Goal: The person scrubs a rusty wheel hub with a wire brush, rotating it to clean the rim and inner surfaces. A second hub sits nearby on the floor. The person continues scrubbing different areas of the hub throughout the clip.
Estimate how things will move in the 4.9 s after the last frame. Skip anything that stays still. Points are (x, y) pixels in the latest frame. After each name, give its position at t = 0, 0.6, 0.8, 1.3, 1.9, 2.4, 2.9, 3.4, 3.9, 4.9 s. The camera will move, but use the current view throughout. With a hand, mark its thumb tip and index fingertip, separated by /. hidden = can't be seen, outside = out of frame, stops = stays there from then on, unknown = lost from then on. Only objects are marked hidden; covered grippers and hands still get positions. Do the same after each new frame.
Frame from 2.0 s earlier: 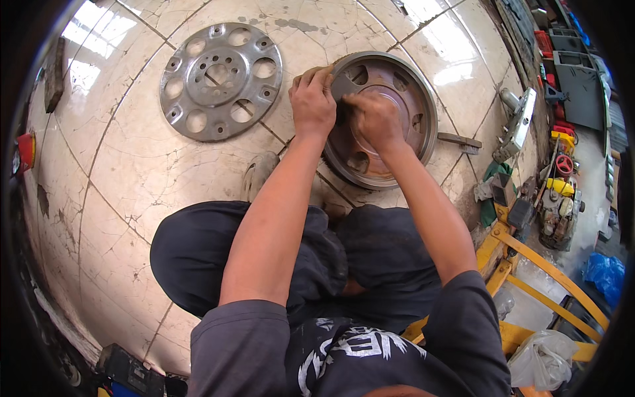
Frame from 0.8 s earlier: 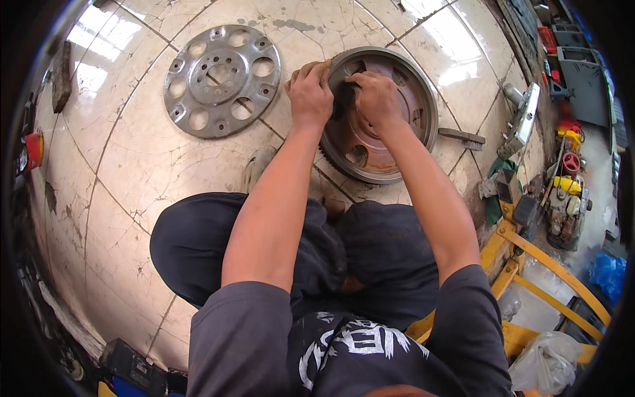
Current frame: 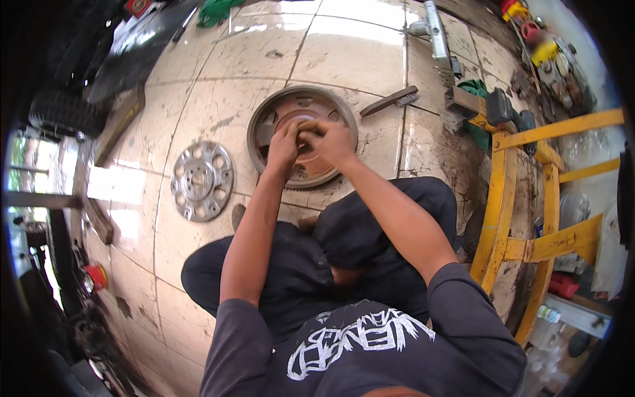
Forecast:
wooden-handled wire brush: (389, 100) (397, 99) (390, 101) (269, 131) (271, 137) (271, 155) (267, 135) (262, 140) (268, 142) (271, 133)
small dark piece of sandpaper: (308, 126) (242, 169) (246, 164) (257, 157) (262, 153) (257, 156) (261, 152) (254, 157) stops
left hand: (293, 121)/(302, 121) (239, 171)/(248, 167) (244, 163)/(249, 164) (261, 155)/(259, 155) (264, 152)/(262, 153) (263, 153)/(260, 154) (264, 151)/(261, 153) (263, 151)/(260, 151) (263, 157)/(258, 157) (262, 156)/(257, 156)
right hand: (306, 134)/(306, 128) (390, 100)/(401, 101) (385, 100)/(383, 100) (272, 150)/(277, 132) (284, 156)/(280, 139) (282, 172)/(281, 154) (273, 154)/(276, 137) (272, 149)/(278, 133) (268, 154)/(276, 141) (270, 144)/(277, 133)

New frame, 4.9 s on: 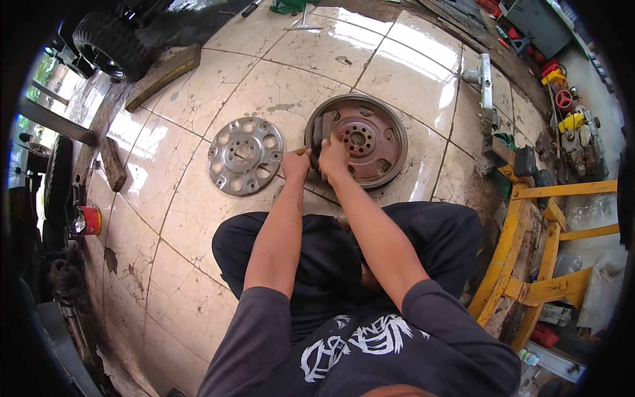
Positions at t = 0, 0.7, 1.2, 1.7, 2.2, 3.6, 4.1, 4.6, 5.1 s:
wooden-handled wire brush: (325, 130) (334, 124) (323, 126) (319, 152) (322, 157) (396, 150) (393, 127) (375, 106) (369, 107)
left hand: (308, 150)/(302, 149) (311, 152)/(307, 153) (305, 153)/(300, 156) (304, 152)/(299, 151) (307, 152)/(300, 156) (320, 151)/(312, 157) (318, 157)/(319, 159) (322, 157)/(322, 158) (317, 158)/(315, 160)
right hand: (322, 141)/(329, 133) (326, 141)/(332, 128) (319, 148)/(323, 133) (321, 168)/(322, 151) (336, 178)/(330, 159) (394, 170)/(402, 151) (407, 150)/(398, 128) (396, 129)/(386, 111) (386, 129)/(375, 112)

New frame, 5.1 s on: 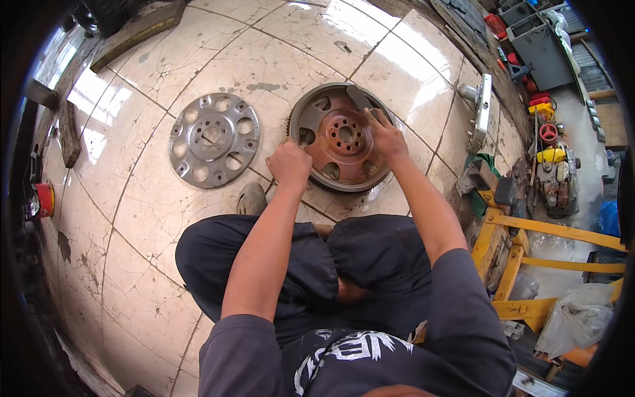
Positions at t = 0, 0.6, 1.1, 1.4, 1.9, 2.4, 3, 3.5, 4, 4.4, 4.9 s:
rusty toothed wheel hub (flywheel): (343, 136) (338, 134) (341, 135) (340, 137) (339, 135) (338, 136) (328, 133) (352, 135) (292, 82) (270, 79) (263, 91)
wooden-handled wire brush: (363, 105) (355, 100) (351, 107) (319, 116) (433, 161) (415, 159) (411, 165) stops
left hand: (295, 151)/(292, 153) (296, 149)/(291, 150) (295, 138)/(288, 145) (289, 138)/(281, 138) (343, 173)/(336, 149) (337, 191)/(343, 178) (330, 193)/(340, 176) (336, 179)/(337, 158) (280, 86)/(251, 66) (251, 68)/(223, 74) (230, 85)/(210, 105)
right hand: (374, 130)/(366, 110) (354, 123)/(356, 105) (337, 112)/(354, 105) (316, 131)/(322, 114) (426, 164)/(434, 158) (385, 156)/(396, 157) (362, 153)/(368, 159) (387, 126)/(394, 146) (319, 29)/(327, 44) (250, 134)/(272, 97) (261, 149)/(265, 120)

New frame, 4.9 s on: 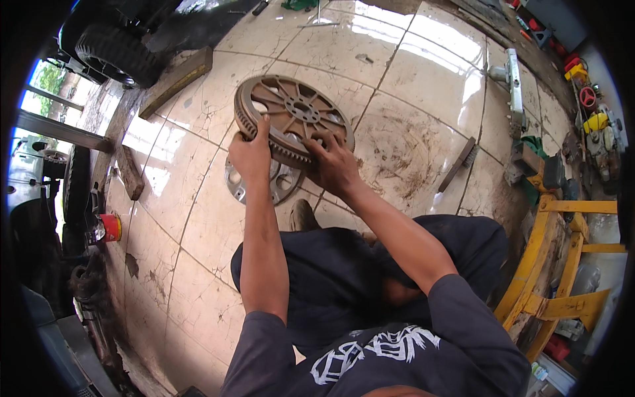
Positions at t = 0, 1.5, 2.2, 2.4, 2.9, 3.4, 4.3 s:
rusty toothed wheel hub (flywheel): (297, 116) (384, 136) (386, 138) (384, 139) (381, 136) (408, 103) (470, 110)
left hand: (266, 117)/(254, 136) (346, 157)/(337, 173) (345, 164)/(336, 179) (344, 164)/(336, 178) (343, 167)/(341, 166) (401, 111)/(399, 93) (435, 135)/(449, 133)
right hand: (307, 167)/(304, 141) (390, 180)/(384, 171) (375, 191)/(374, 175) (373, 184)/(372, 178) (373, 179)/(374, 175) (429, 119)/(426, 120) (505, 115)/(489, 119)

